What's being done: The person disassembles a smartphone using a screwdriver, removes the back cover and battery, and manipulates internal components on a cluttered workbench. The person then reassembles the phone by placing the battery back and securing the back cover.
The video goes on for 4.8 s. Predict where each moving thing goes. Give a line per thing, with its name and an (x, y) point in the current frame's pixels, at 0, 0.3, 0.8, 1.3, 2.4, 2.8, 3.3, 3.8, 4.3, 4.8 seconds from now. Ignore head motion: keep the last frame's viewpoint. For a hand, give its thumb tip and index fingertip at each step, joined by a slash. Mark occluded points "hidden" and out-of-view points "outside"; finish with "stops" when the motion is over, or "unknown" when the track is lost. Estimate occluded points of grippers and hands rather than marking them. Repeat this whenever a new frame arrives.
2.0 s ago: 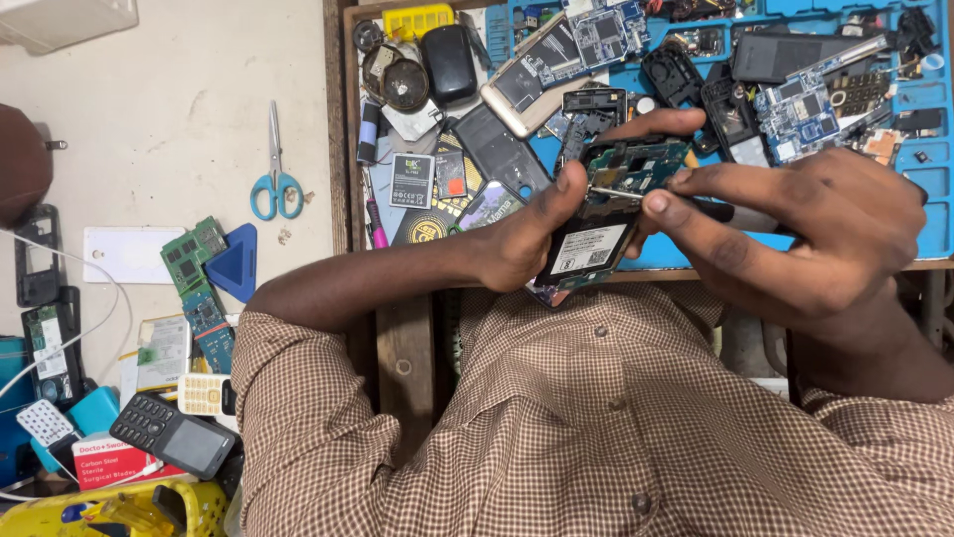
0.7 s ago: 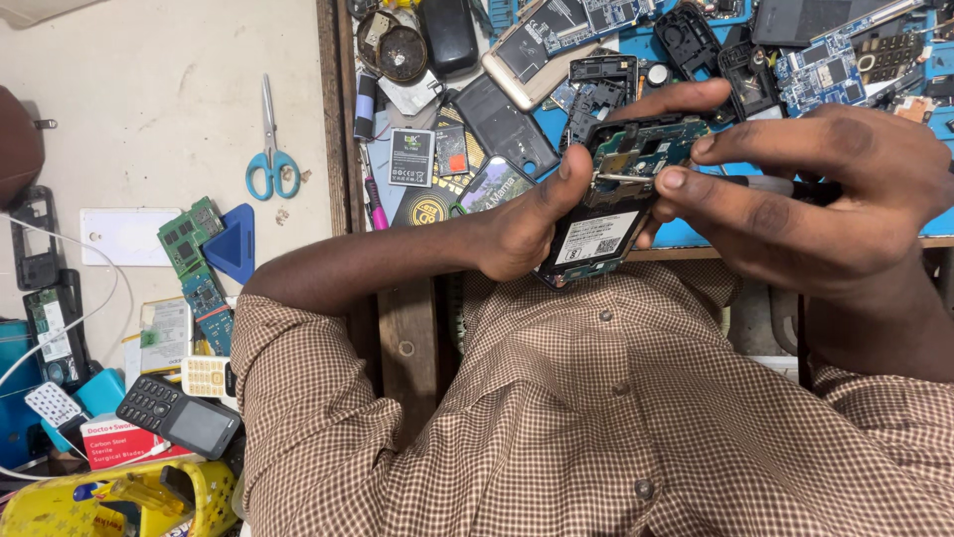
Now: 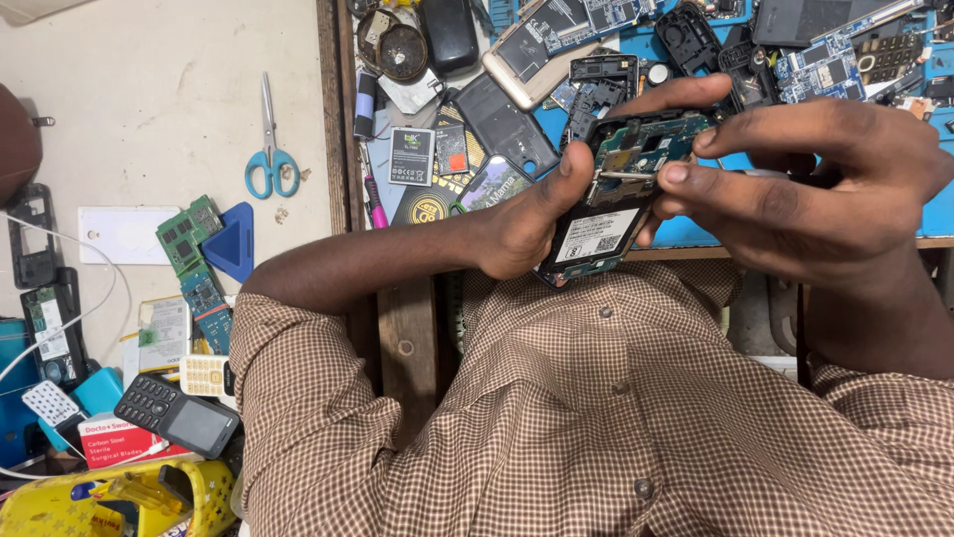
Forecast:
opened black smartphone: (611, 209) (612, 206) (613, 202) (614, 200) (619, 208) (618, 209) (616, 206) (610, 184) (604, 150) (592, 168)
black and white screwdriver: (713, 179) (713, 178) (715, 178) (721, 172) (727, 185) (726, 182) (723, 185) (695, 193) (690, 182) (776, 164)
teal phone circuit board: (647, 149) (645, 146) (646, 145) (646, 141) (650, 154) (646, 153) (641, 146) (619, 123) (613, 100) (613, 120)
left hand: (570, 157)/(688, 99) (569, 154)/(686, 97) (569, 158)/(686, 97) (571, 151)/(692, 92) (576, 155)/(694, 107) (571, 154)/(690, 106) (569, 163)/(678, 93) (546, 168)/(644, 48) (532, 136)/(624, 22) (521, 65)/(658, 37)
right hand: (663, 207)/(675, 185) (670, 208)/(674, 182) (671, 218)/(674, 185) (670, 209)/(670, 183) (683, 219)/(675, 196) (682, 218)/(680, 192) (675, 218)/(669, 196) (629, 205)/(633, 183) (642, 196)/(641, 176) (680, 214)/(715, 127)

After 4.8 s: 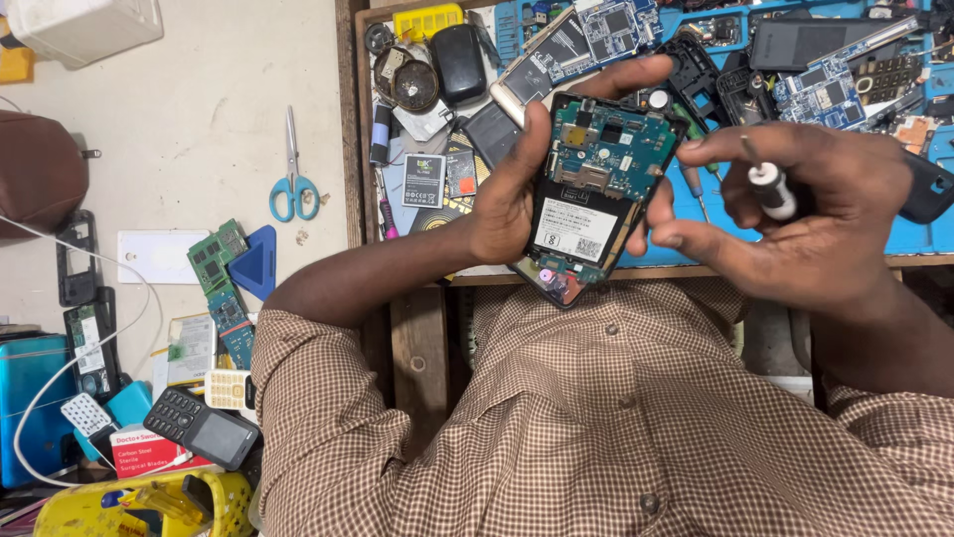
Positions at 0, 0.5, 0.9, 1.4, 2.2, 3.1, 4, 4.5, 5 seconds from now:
opened black smartphone: (593, 191) (614, 189) (606, 171) (605, 169) (605, 201) (585, 156) (594, 166) (594, 179) (595, 183)
black and white screwdriver: (769, 185) (727, 208) (673, 221) (637, 212) (721, 120) (705, 226) (694, 230) (725, 228) (736, 215)
teal phone circuit board: (611, 146) (629, 170) (600, 195) (603, 178) (625, 167) (595, 105) (614, 116) (620, 125) (608, 126)
left hand: (523, 99)/(652, 70) (537, 172)/(657, 85) (545, 163)/(647, 93) (539, 153)/(637, 82) (572, 118)/(663, 116) (531, 82)/(630, 121) (545, 92)/(643, 128) (550, 92)/(643, 154) (526, 104)/(643, 143)
right hand: (680, 234)/(710, 151) (656, 207)/(701, 140) (642, 206)/(657, 174) (585, 248)/(647, 159) (666, 155)/(701, 102) (646, 249)/(654, 208) (665, 278)/(653, 207) (737, 282)/(681, 238) (727, 272)/(677, 224)

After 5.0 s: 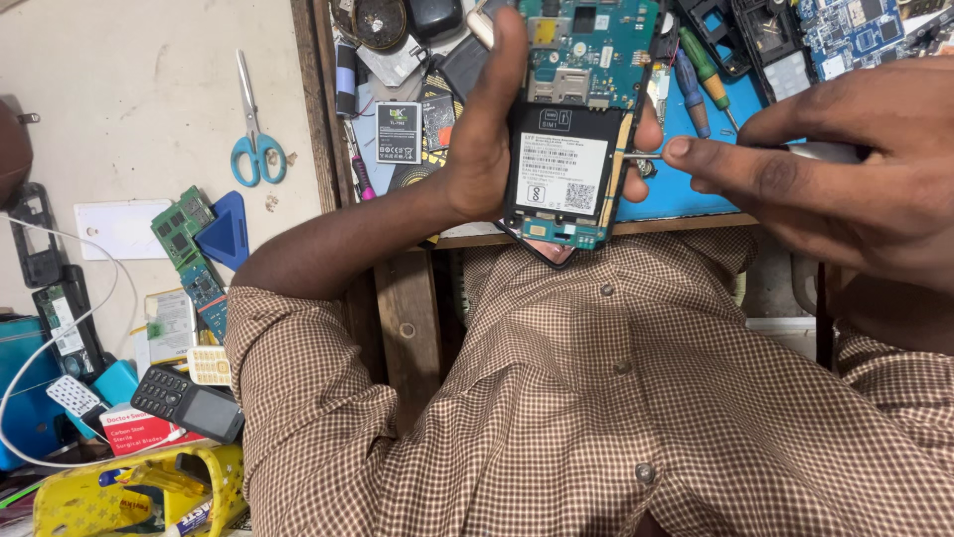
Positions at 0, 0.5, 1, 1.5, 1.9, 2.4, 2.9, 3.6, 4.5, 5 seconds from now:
opened black smartphone: (575, 125) (539, 111) (536, 96) (555, 107) (539, 77) (525, 61) (523, 63) (534, 50) (533, 77) (535, 59)
black and white screwdriver: (738, 154) (645, 130) (634, 101) (677, 111) (625, 64) (594, 42) (591, 34) (599, 34) (632, 35) (649, 35)
teal phone circuit board: (587, 54) (521, 42) (499, 32) (571, 32) hidden hidden hidden hidden hidden hidden
left hand: (487, 32)/(630, 73) (425, 56)/(608, 62) (435, 97)/(606, 63) (497, 9)/(594, 49) (547, 12)/outside (543, 6)/outside (541, 4)/(554, 31) outside (516, 31)/(547, 46) outside/(572, 21)
right hand: (727, 219)/(671, 168) (706, 188)/(667, 138) (667, 158)/(657, 108) (741, 162)/(712, 108) (682, 108)/(659, 68) (640, 72)/(622, 51) (645, 62)/(628, 48) (663, 64)/(643, 44) (678, 66)/(698, 67) (670, 59)/(674, 41)

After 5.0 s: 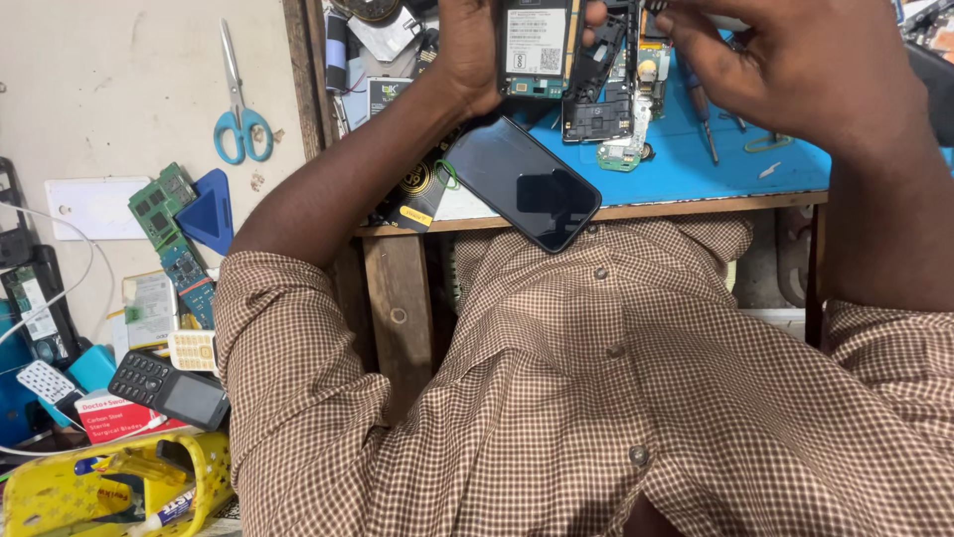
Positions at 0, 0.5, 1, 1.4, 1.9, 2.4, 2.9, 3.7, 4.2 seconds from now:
opened black smartphone: (538, 33) (534, 26) (537, 34) (532, 27) (538, 21) (549, 24) (568, 46) (594, 60) (600, 66)
black and white screwdriver: (659, 6) outside (627, 11) outside outside outside outside (691, 35) (675, 33)
teal phone circuit board: hidden hidden hidden hidden hidden outside outside (575, 10) (581, 17)
left hand: outside outside outside outside outside outside outside (590, 29)/(603, 8) (580, 61)/outside
right hand: (679, 32)/(684, 12) (661, 26)/outside (690, 35)/outside (683, 32)/(655, 6) (662, 16)/(652, 3) (680, 12)/(712, 27) (638, 51)/(665, 5) (647, 39)/(652, 14) (648, 25)/(656, 25)

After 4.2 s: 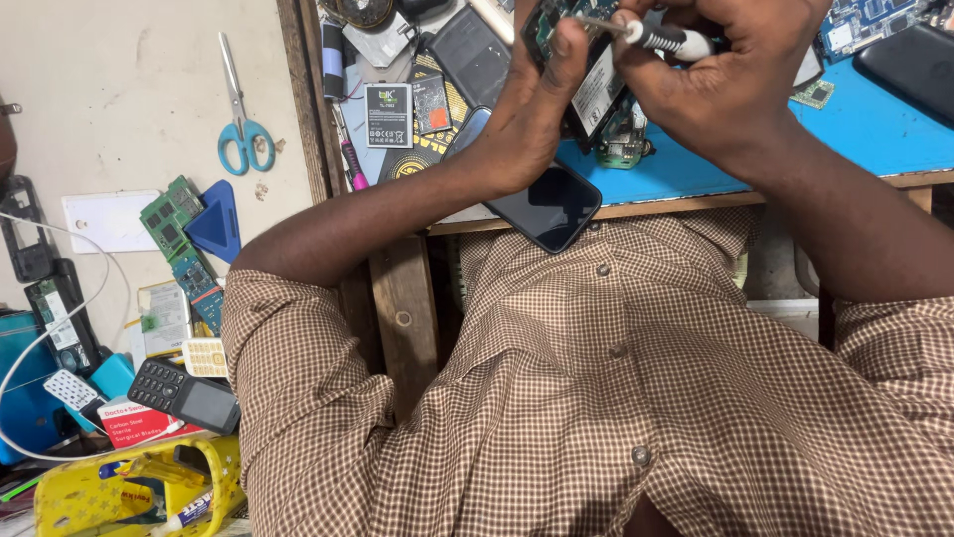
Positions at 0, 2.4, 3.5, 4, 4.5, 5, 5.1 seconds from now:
opened black smartphone: (587, 72) (570, 64) (561, 68) (562, 64) (574, 79) (582, 82) (573, 80)
teal phone circuit board: (566, 24) (593, 9) (606, 21) (626, 13) (646, 12) (634, 15) (632, 15)
left hand: (566, 68)/outside outside (557, 19)/outside (559, 20)/(579, 6) outside/(617, 38) (568, 3)/(598, 14) outside/(589, 14)
right hand: (632, 29)/(639, 30) (651, 1)/(656, 22) (663, 2)/(674, 24) outside/(738, 26) outside/(750, 18) outside/(726, 11) outside/(714, 12)

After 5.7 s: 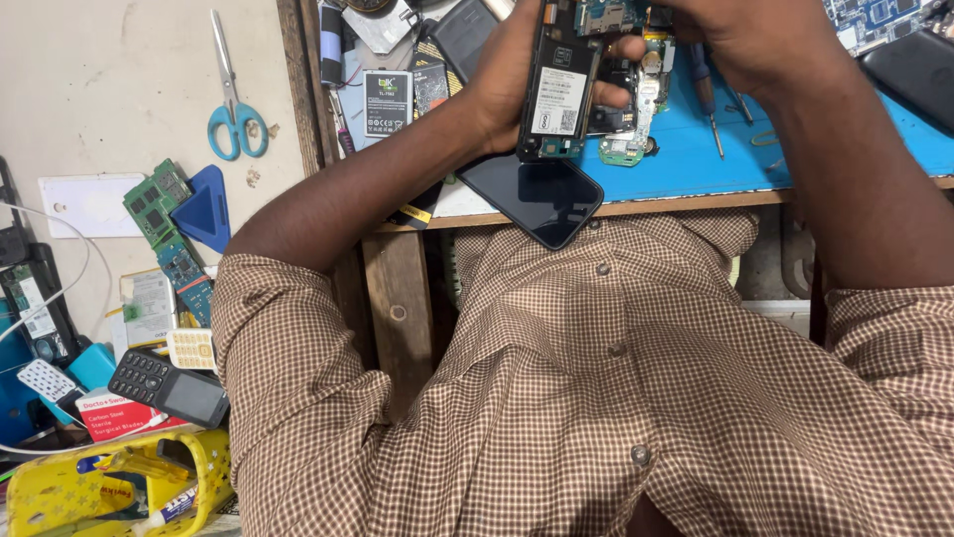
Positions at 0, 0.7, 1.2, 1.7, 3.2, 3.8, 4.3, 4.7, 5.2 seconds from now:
opened black smartphone: (563, 75) (551, 77) (552, 53) (546, 51) (543, 51) (545, 55) (566, 98) (572, 117) (592, 139)
black and white screwdriver: hidden hidden (623, 107) (597, 115) (567, 113) (732, 90) (752, 56) (747, 45) (773, 79)
teal phone circuit board: (614, 16) hidden hidden hidden hidden hidden (612, 42) (625, 57) (654, 65)
left hand: outside/(627, 3) outside/(617, 8) outside/(564, 8) outside/(544, 9) outside/(541, 8) outside/(591, 10) outside/(629, 39) outside/(645, 71) (607, 34)/(679, 64)
right hand: outside/(659, 20) outside/(686, 28) (610, 126)/(599, 90) (601, 139)/(591, 106) (608, 162)/(584, 114) (692, 113)/(690, 94) (672, 69)/(682, 28) (694, 58)/(675, 57) (721, 56)/(717, 56)

